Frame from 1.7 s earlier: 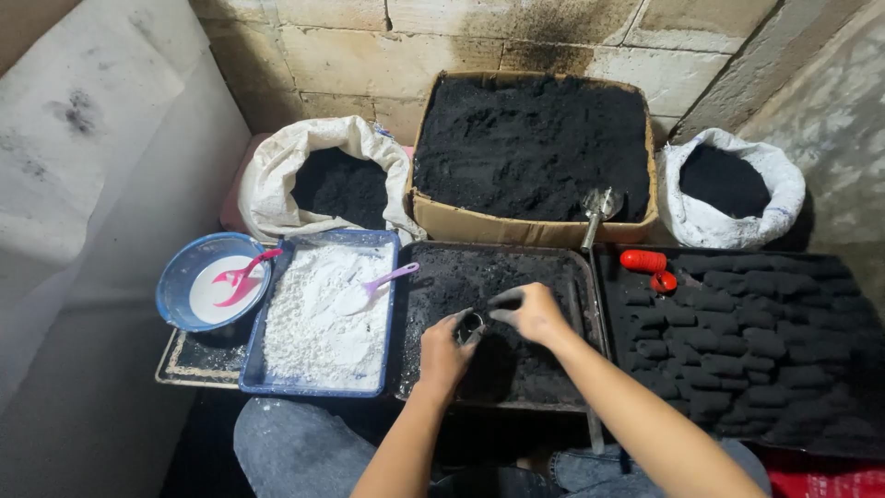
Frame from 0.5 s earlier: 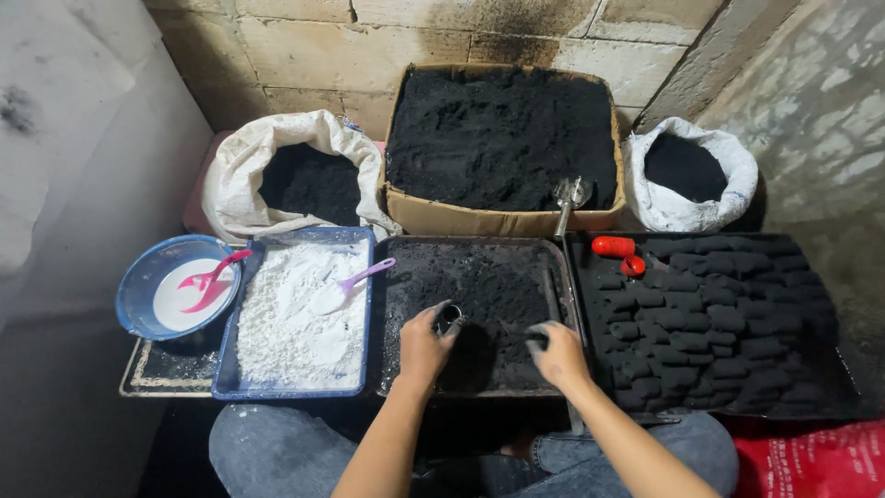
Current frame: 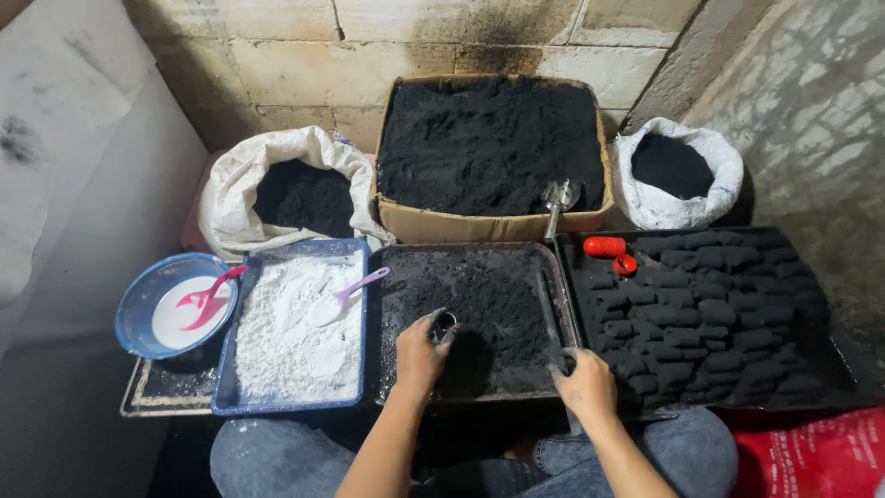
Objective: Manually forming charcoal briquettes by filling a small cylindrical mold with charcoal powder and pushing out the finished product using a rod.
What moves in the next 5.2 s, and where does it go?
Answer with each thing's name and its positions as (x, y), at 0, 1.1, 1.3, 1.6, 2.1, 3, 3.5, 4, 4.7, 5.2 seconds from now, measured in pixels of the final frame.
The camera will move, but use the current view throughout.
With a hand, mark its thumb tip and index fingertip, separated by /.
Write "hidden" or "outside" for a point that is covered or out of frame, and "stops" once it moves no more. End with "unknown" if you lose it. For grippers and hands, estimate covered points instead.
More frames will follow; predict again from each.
dark gray rod: (557, 349) (597, 308) (590, 277) (587, 266) (499, 277) (444, 284) (445, 287) (444, 285) (449, 285) (445, 277)
right hand: (550, 365)/(565, 353) (618, 321)/(624, 308) (598, 264)/(609, 265) (609, 225)/(594, 265) (555, 237)/(542, 286) (441, 265)/(462, 296) (439, 264)/(465, 298) (437, 267)/(459, 304) (441, 263)/(461, 300) (431, 251)/(453, 293)

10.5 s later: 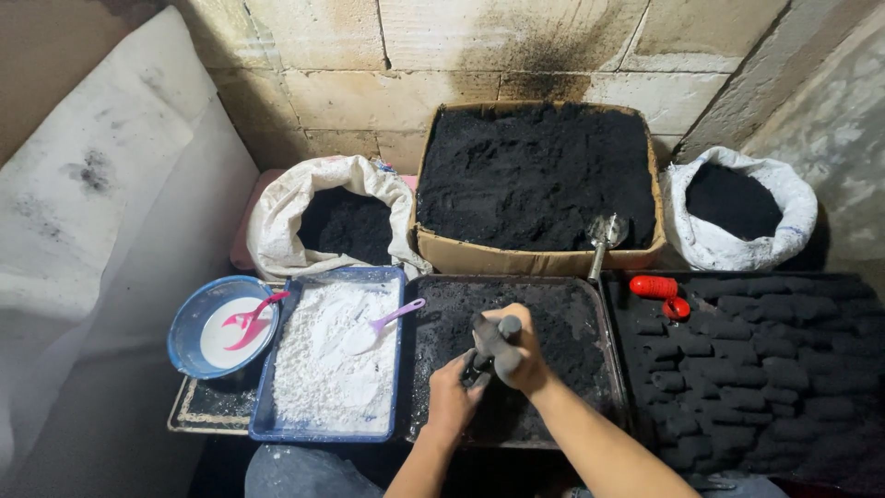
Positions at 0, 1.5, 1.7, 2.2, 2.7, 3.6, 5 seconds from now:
left hand: (489, 375)/(482, 351) (488, 377)/(481, 352) (488, 378)/(480, 354) (493, 372)/(492, 358) (495, 366)/(487, 369) stops
right hand: (471, 320)/(497, 354) (479, 319)/(503, 352) (469, 320)/(491, 357) (481, 315)/(502, 352) (481, 316)/(499, 355) (471, 313)/(496, 348) (509, 316)/(510, 342)

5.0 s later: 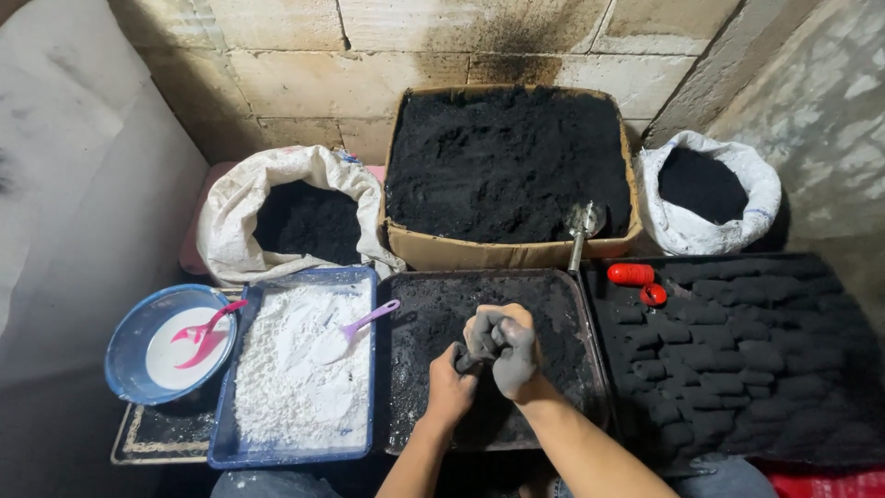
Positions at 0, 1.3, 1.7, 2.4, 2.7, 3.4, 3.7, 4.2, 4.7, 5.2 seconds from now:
dark gray rod: (488, 346) (489, 344) (488, 347) (481, 346) (480, 341) (472, 345) (480, 344) (467, 348) stops
right hand: (494, 324)/(495, 351) (503, 317)/(496, 355) (501, 315)/(502, 355) (502, 338)/(482, 351) (447, 318)/(489, 345) (437, 329)/(477, 352) (458, 323)/(486, 347) (438, 331)/(471, 355) (443, 339)/(488, 360) (438, 334)/(485, 354)

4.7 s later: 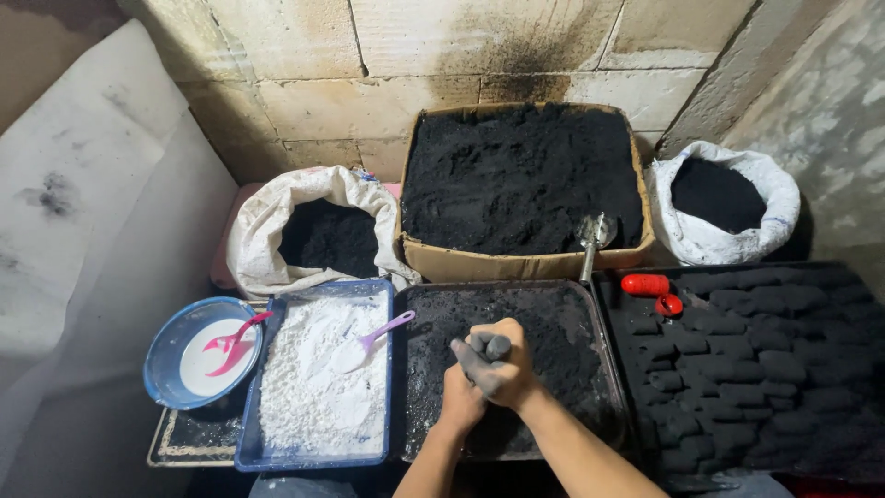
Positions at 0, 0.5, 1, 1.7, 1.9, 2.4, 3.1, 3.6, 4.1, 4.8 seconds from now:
dark gray rod: (484, 360) (481, 355) (476, 347) (489, 351) (492, 348) (492, 349) (500, 351) (501, 351) (492, 353) (498, 345)
left hand: (487, 378)/(490, 365) (485, 379)/(489, 365) (490, 374)/(490, 362) (485, 380)/(480, 376) (483, 380)/(476, 378) (487, 375)/(480, 377) (488, 373)/(479, 378) (486, 378)/(476, 378) (488, 378)/(486, 368) (485, 379)/(478, 378)
right hand: (452, 343)/(495, 364) (447, 339)/(493, 358) (442, 326)/(484, 347) (459, 327)/(503, 351) (463, 326)/(511, 349) (461, 326)/(500, 356) (469, 326)/(511, 357) (469, 326)/(510, 357) (458, 333)/(500, 361) (481, 313)/(496, 353)

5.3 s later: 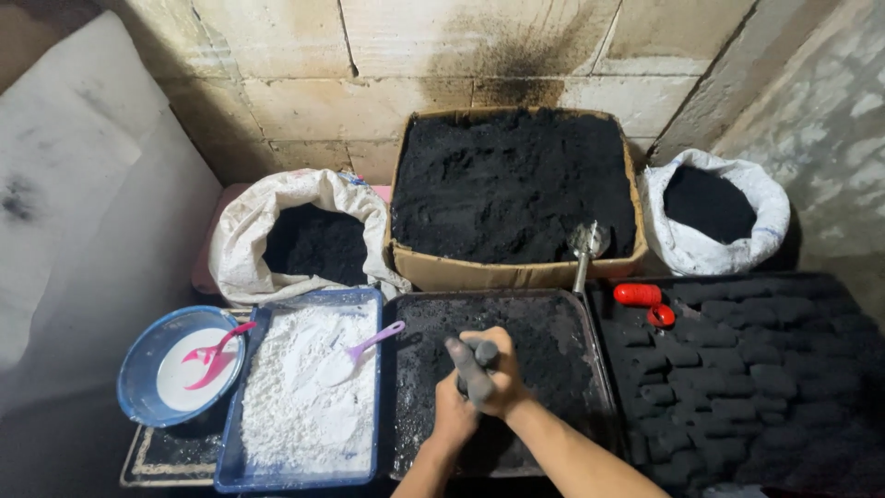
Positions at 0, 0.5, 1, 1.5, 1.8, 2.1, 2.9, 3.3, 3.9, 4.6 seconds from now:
dark gray rod: (476, 368) (480, 366) (474, 369) (485, 368) (487, 364) (486, 365) (489, 360) (493, 353) (484, 365) (492, 358)
left hand: (485, 380)/(483, 379) (491, 385)/(479, 384) (490, 379)/(484, 376) (482, 382)/(477, 389) (478, 381)/(479, 392) (471, 392)/(460, 397) (470, 392)/(464, 404) (472, 390)/(462, 402) (462, 399)/(449, 410) (473, 395)/(458, 402)
right hand: (448, 342)/(483, 373) (459, 339)/(478, 377) (449, 345)/(483, 378) (462, 348)/(497, 380) (456, 355)/(497, 377) (448, 378)/(491, 391) (454, 352)/(493, 375) (457, 347)/(494, 370) (447, 361)/(487, 379) (455, 350)/(497, 373)

